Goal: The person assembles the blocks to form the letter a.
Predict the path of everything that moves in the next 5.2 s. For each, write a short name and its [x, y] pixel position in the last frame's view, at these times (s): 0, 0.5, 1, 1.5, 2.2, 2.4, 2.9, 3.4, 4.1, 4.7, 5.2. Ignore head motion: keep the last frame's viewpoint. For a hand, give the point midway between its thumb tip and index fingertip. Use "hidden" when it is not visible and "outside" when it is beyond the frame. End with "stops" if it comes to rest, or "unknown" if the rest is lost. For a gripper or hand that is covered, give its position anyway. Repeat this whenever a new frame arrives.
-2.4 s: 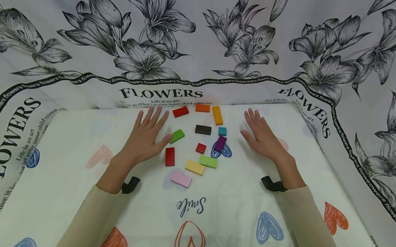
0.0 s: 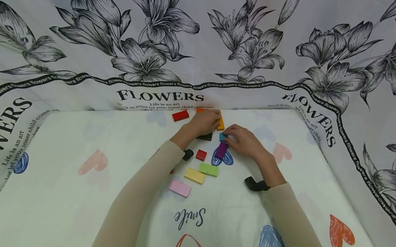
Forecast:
left hand: [217, 122] [217, 124] [217, 127] [217, 127] [218, 128] [217, 127] [217, 127] [216, 129] [216, 124] [201, 115] [202, 116]

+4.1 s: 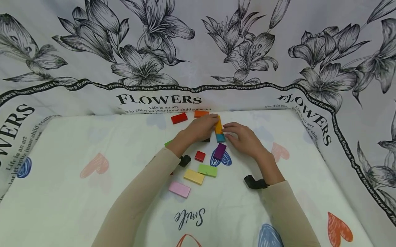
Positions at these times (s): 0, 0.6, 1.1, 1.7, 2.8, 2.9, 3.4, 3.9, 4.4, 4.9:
orange rectangular block: [202, 114] [202, 114] [204, 116] [205, 116] [209, 117] [209, 117] [210, 118] [209, 118] stops
left hand: [214, 125] [199, 117] [200, 118] [203, 117] [206, 118] [205, 118] [206, 118] [206, 119] [204, 117] [184, 117]

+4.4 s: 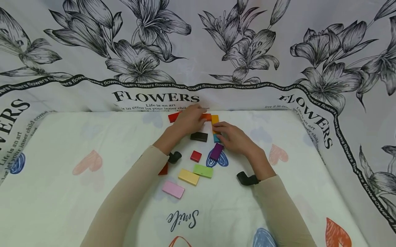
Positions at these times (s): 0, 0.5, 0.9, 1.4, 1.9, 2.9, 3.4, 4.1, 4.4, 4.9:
red rectangular block: [174, 117] [174, 117] [179, 116] [179, 115] [183, 116] [192, 117] stops
left hand: [202, 116] [181, 116] [177, 116] [176, 116] [179, 118] [188, 119] stops

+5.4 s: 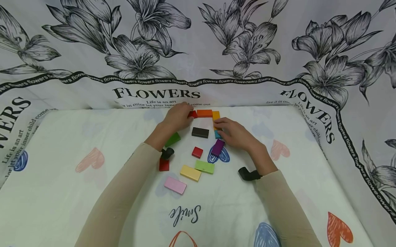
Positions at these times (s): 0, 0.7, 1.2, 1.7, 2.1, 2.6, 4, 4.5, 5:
left hand: [189, 115] [186, 116] [186, 115] [186, 116] [189, 124] [195, 136] [215, 154] stops

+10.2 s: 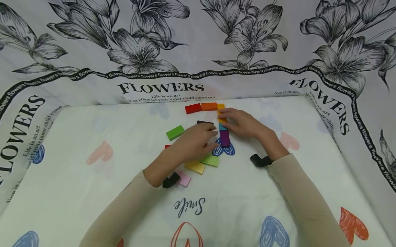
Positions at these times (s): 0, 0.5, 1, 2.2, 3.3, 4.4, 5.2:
dark brown rectangular block: [205, 123] [205, 123] [205, 123] [207, 126] [207, 126] [213, 127] [213, 127]
left hand: [215, 141] [197, 130] [199, 125] [203, 128] [205, 128] [212, 129] [212, 128]

